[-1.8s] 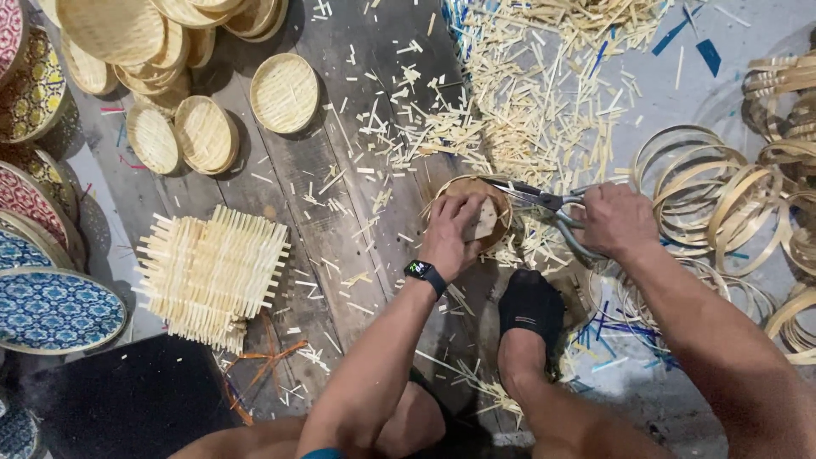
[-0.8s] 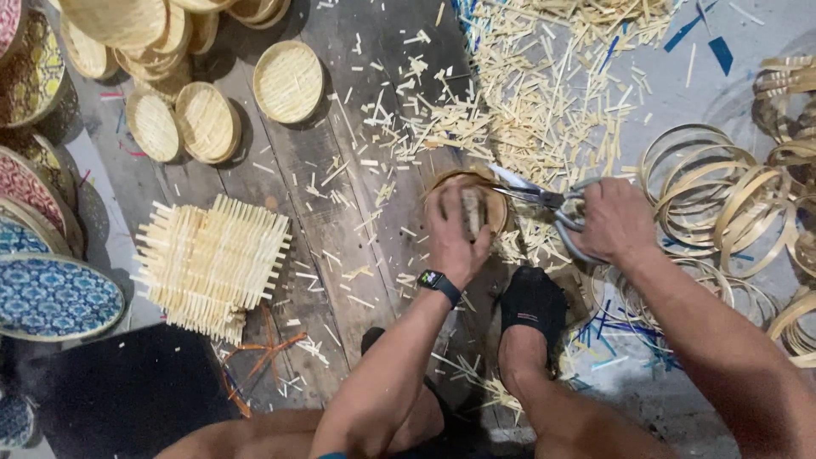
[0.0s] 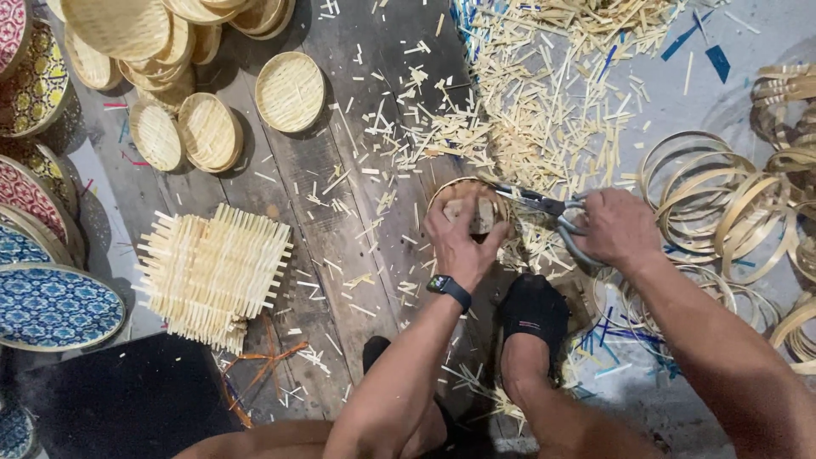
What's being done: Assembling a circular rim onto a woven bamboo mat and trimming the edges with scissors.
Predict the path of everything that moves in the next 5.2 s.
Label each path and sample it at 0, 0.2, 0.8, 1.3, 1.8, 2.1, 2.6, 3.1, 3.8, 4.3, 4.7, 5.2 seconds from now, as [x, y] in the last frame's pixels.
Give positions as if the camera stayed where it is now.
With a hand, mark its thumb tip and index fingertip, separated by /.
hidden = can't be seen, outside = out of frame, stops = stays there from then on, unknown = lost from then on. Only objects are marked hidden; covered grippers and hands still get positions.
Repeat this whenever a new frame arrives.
large metal scissors: [551, 207] [540, 198] [572, 198] [589, 176] stops
round wooden mold with block handle: [472, 214] [479, 212] [487, 215] [502, 229] [501, 222] [488, 217] [486, 240] [544, 244] [459, 250] [449, 252] hidden hidden
small round woven bamboo tray: [467, 215] [476, 213] [483, 215] [497, 223] [498, 226] [487, 219] [471, 227] [374, 164] hidden hidden hidden hidden
woven bamboo mat: hidden hidden hidden hidden hidden hidden hidden hidden hidden [201, 274] [365, 292] [386, 270]
left hand: [505, 231]/[479, 184] [499, 236]/[497, 195] [492, 251]/[514, 212] [488, 184]/[482, 181] [478, 180]/[474, 184] [462, 240]/[465, 242] [459, 229]/[458, 224] [317, 147]/[337, 146] [421, 243]/[411, 230] [292, 268]/[274, 241] [428, 298]/[429, 269] [408, 266]/[397, 257]
right hand: [570, 223]/[597, 205] [563, 219]/[587, 203] [596, 218]/[615, 220] [542, 212]/[550, 198] [532, 211]/[532, 223] [520, 235]/[517, 244] [491, 259]/[508, 240] [560, 251]/[552, 226] [480, 243]/[481, 232] [483, 238]/[484, 233] [473, 241]/[473, 225] [468, 237]/[472, 224]

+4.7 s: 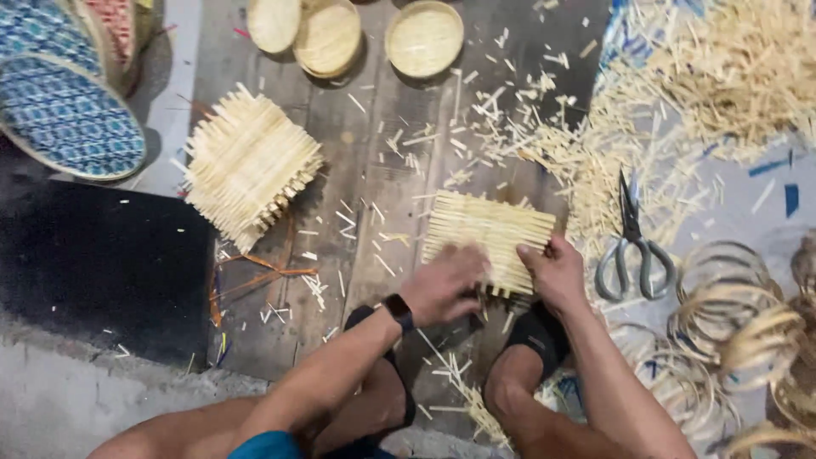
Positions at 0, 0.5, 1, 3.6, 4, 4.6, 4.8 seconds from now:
woven bamboo mat: [488, 242] [484, 239] [483, 239] [510, 259] stops
left hand: [461, 283]/[478, 256] [451, 247]/[436, 236] [472, 278]/[472, 275] [537, 220]/[545, 276] [501, 234]/[503, 256] [487, 196]/[486, 228] [479, 189]/[485, 222]
right hand: [522, 247]/[526, 233] [519, 242]/[525, 232] [519, 229]/[542, 208] unknown

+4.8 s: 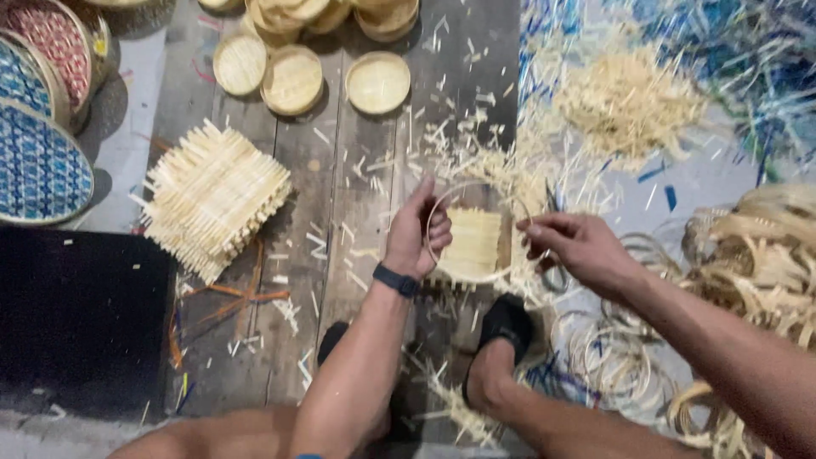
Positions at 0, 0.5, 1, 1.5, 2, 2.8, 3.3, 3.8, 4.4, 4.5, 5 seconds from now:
large metal scissors: [552, 210] [552, 210] [552, 210] [552, 210] [552, 210] [552, 210] [552, 210] [552, 210] [572, 231] [571, 229] [577, 257]
round wooden mold with block handle: hidden hidden hidden hidden hidden hidden hidden hidden [460, 238] [463, 215] [476, 209]
woven bamboo mat: [464, 245] [464, 245] [464, 245] [464, 245] [472, 259] [464, 250] [456, 245] [463, 254] [468, 240] [469, 216] [480, 206]
circular bamboo rim: [474, 232] [457, 256] [453, 255] [457, 255] [464, 265] [462, 253] [454, 248] [462, 255] [463, 242] [463, 218] [473, 209]
left hand: [429, 183]/[435, 207] [423, 247]/[422, 240] [420, 247]/[415, 243] [425, 248]/[419, 243] [462, 223]/[464, 224] [463, 217]/[460, 218] [439, 217]/[425, 213] [448, 226]/[432, 202] [460, 280]/[471, 263] [471, 266]/[486, 224] [476, 230]/[480, 185]
right hand: [529, 229]/[517, 231] [491, 248]/[496, 245] [488, 248]/[493, 244] [491, 257]/[498, 254] [447, 297]/[441, 309] [487, 233]/[491, 240] [451, 210]/[458, 216] [537, 203]/[536, 205] [560, 275]/[582, 254] [561, 276]/[581, 255] [544, 283]/[553, 291]

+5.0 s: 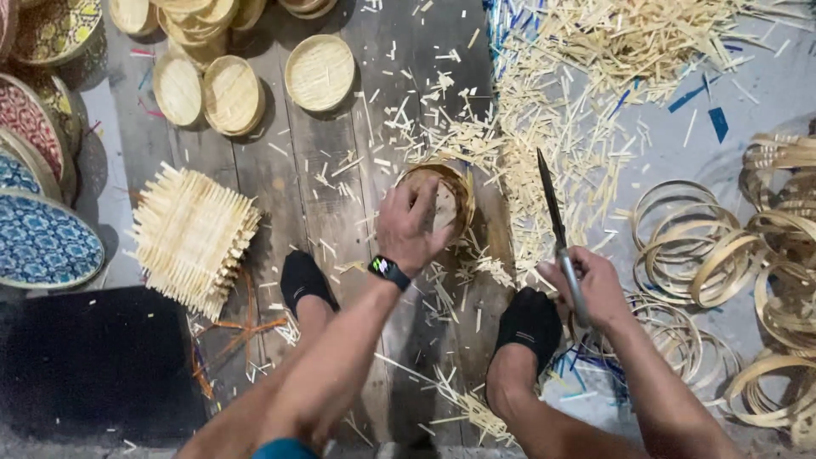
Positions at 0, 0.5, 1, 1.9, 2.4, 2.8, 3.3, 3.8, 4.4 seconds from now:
large metal scissors: [561, 245] [515, 257] [515, 234] [505, 212] [524, 214] [545, 227] [529, 238] [528, 226] [522, 219]
round wooden mold with block handle: [440, 200] [438, 212] [445, 220] stops
woven bamboo mat: [436, 201] [437, 212] [442, 220] [452, 223] stops
circular bamboo rim: [436, 201] [437, 212] [442, 220] [452, 223] stops
left hand: [448, 221]/[435, 174] [458, 223]/[417, 187] [474, 233]/[427, 203] [455, 250]/[457, 203] [465, 248]/[461, 203] [471, 250]/[460, 201] [473, 244]/[427, 197] [474, 238]/[424, 204] [466, 235]/[425, 202]
right hand: [541, 266]/[556, 270] [494, 275]/[504, 281] [517, 256]/[551, 240] [524, 234]/[548, 216] [548, 231]/[564, 225] [521, 244]/[540, 258] [533, 253]/[565, 244] [536, 246]/[558, 230] [527, 243]/[555, 219]

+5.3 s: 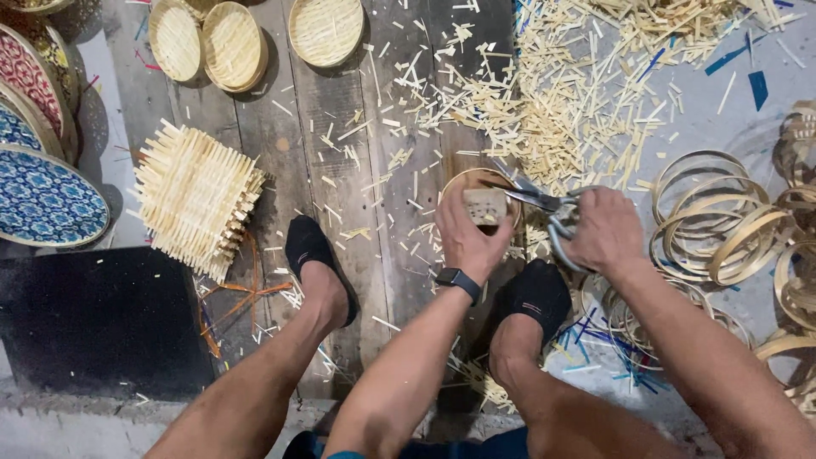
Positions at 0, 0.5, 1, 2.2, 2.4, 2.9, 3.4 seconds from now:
large metal scissors: [548, 204] [549, 204] [589, 174] [611, 174] stops
round wooden mold with block handle: [483, 207] [489, 210] [495, 222] [484, 212] [483, 215] [511, 232] [545, 249]
woven bamboo mat: [481, 207] [484, 209] [493, 217] [485, 217] [481, 221] [495, 230] [476, 276]
circular bamboo rim: [481, 207] [483, 210] [491, 218] [484, 216] [481, 220] [497, 224] [478, 269]
left hand: [504, 219]/[458, 176] [502, 240]/[482, 176] [476, 189]/[472, 182] [466, 239]/[473, 237] [460, 241]/[458, 231] [481, 207]/[485, 194] [458, 244]/[453, 237]
right hand: [555, 228]/[588, 201] [559, 230]/[588, 208] [568, 211]/[588, 193] [510, 232]/[505, 237] [507, 240]/[504, 251] [504, 233]/[516, 230] [568, 243]/[542, 233]

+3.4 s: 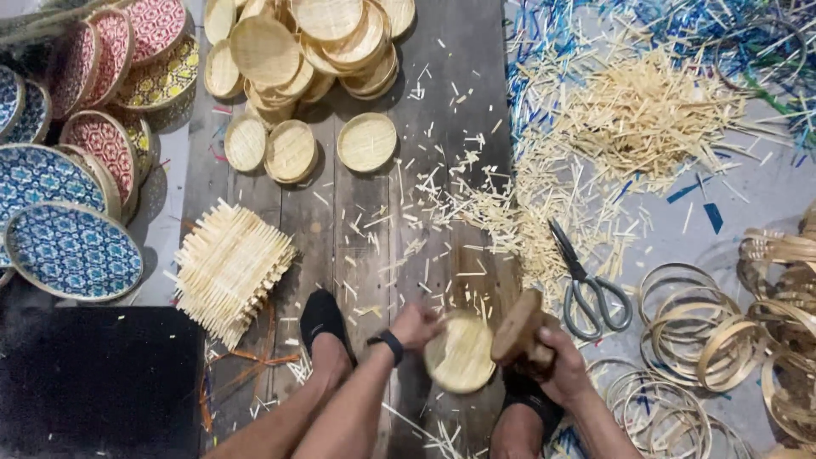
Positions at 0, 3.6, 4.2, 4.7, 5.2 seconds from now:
round wooden mold with block handle: [522, 334] [199, 367] [387, 331] [447, 303] [468, 293]
woven bamboo mat: [460, 353] [412, 81] stops
straw hand broom: hidden [459, 354] [621, 314] outside hidden
left hand: [443, 326]/[439, 320] [149, 384]/[150, 378] [363, 315]/[354, 314] [423, 305]/[429, 311] [273, 287]/[249, 266]
right hand: [541, 329]/[519, 321] [551, 375]/[546, 332] [669, 309]/[668, 277] outside [605, 263]/[604, 262]

